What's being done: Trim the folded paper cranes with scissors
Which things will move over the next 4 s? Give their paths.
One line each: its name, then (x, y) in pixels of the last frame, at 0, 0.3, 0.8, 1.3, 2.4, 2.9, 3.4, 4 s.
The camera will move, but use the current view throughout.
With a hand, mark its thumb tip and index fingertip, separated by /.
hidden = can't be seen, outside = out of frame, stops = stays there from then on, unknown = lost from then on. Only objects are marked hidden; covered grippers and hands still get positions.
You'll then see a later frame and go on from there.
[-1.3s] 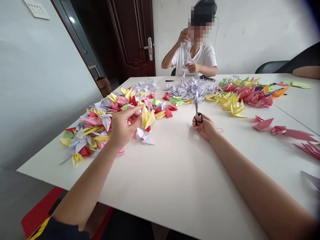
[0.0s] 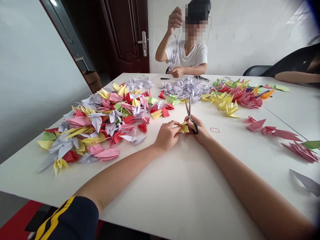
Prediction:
yellow paper crane: (183, 128) (182, 127) (180, 126) (179, 127) stops
left hand: (178, 131)/(184, 127) (175, 133)/(183, 126) (183, 129)/(180, 126) (182, 129)/(180, 127) (174, 132)/(180, 124) (177, 132)/(182, 125) (178, 120)/(181, 129) (181, 130)/(181, 122)
right hand: (186, 121)/(185, 122) (184, 126)/(185, 121) (181, 131)/(183, 122) (180, 131)/(182, 124) (180, 127)/(184, 125) (179, 124)/(185, 124) (178, 125)/(185, 124) (177, 128)/(184, 125)

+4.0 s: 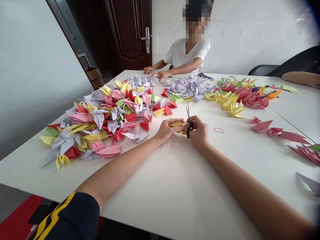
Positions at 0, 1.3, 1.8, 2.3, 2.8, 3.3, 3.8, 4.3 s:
black-handled scissors: (189, 121) (191, 119) (192, 119) (190, 119) (191, 119) (195, 117) stops
left hand: (185, 129)/(185, 120) (182, 131)/(185, 121) (182, 131)/(183, 120) (181, 129)/(179, 118) (182, 130)/(179, 121) (185, 129)/(178, 120) stops

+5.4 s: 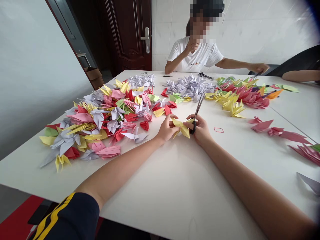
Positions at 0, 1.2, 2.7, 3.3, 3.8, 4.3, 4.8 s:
black-handled scissors: (195, 116) (195, 116) (184, 121) (186, 124) (181, 123) (179, 125) (185, 119)
yellow paper crane: (182, 127) (178, 121) (172, 117) stops
left hand: (180, 128)/(177, 119) (181, 124)/(180, 125) (173, 120)/(172, 114) (170, 119)/(171, 116) (170, 119)/(170, 117) (170, 120)/(171, 121) (173, 119)/(173, 121)
right hand: (184, 123)/(188, 119) (184, 123)/(187, 119) (181, 125)/(180, 117) (183, 126)/(179, 119) (181, 128)/(178, 119) (180, 130)/(176, 123) (182, 123)/(183, 119)

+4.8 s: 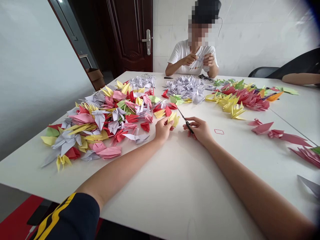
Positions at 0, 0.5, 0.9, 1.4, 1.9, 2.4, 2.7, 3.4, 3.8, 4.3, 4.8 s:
black-handled scissors: (186, 121) (180, 126) (183, 123) (184, 123) (183, 123) (184, 122) (185, 123) (183, 124) (185, 123) (184, 122) (182, 124)
left hand: (173, 121)/(173, 123) (172, 122)/(172, 124) (174, 122)/(175, 123) (174, 119)/(172, 119) (173, 117)/(168, 120) (172, 117)/(168, 120) (172, 118)/(168, 122) (169, 117)/(167, 121) (170, 117)/(167, 122) (170, 117)/(168, 120) (169, 116)/(168, 120)
right hand: (183, 125)/(184, 121) (181, 131)/(177, 125) (182, 127)/(182, 122) (183, 128)/(184, 124) (181, 128)/(183, 124) (182, 127)/(184, 124) (183, 126)/(185, 123) (182, 129)/(183, 125) (182, 127)/(185, 124) (182, 127)/(184, 124) (181, 129)/(182, 125)

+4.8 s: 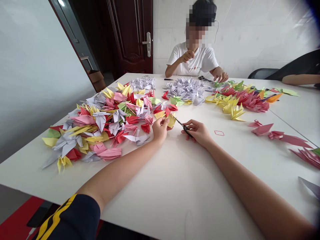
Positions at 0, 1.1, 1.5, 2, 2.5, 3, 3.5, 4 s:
left hand: (169, 118)/(169, 121) (166, 120)/(167, 119) (167, 119)/(167, 119) (166, 120)/(163, 113) (166, 123)/(164, 114) (164, 124)/(162, 115) (164, 124)/(163, 117) (165, 124)/(165, 119)
right hand: (181, 130)/(183, 127) (184, 127)/(186, 125) (183, 130)/(184, 125) (185, 129)/(186, 126) (184, 128)/(185, 128) (187, 127)/(189, 129) stops

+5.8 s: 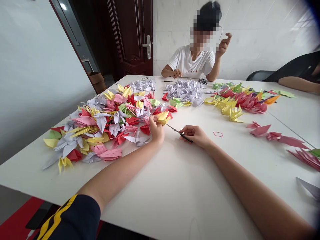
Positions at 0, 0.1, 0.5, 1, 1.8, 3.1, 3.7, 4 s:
black-handled scissors: (179, 133) (180, 133) (181, 132) (181, 130) (182, 131) (209, 118) (191, 120) (191, 120)
yellow paper crane: hidden hidden (163, 118) (165, 118) (163, 115) (176, 125) (180, 127) (179, 128)
right hand: (180, 137)/(179, 134) (180, 137)/(179, 134) (181, 136)/(181, 136) (182, 134)/(181, 132) (183, 138)/(182, 133) (202, 116)/(204, 120) (189, 124)/(192, 124) (188, 124)/(191, 124)

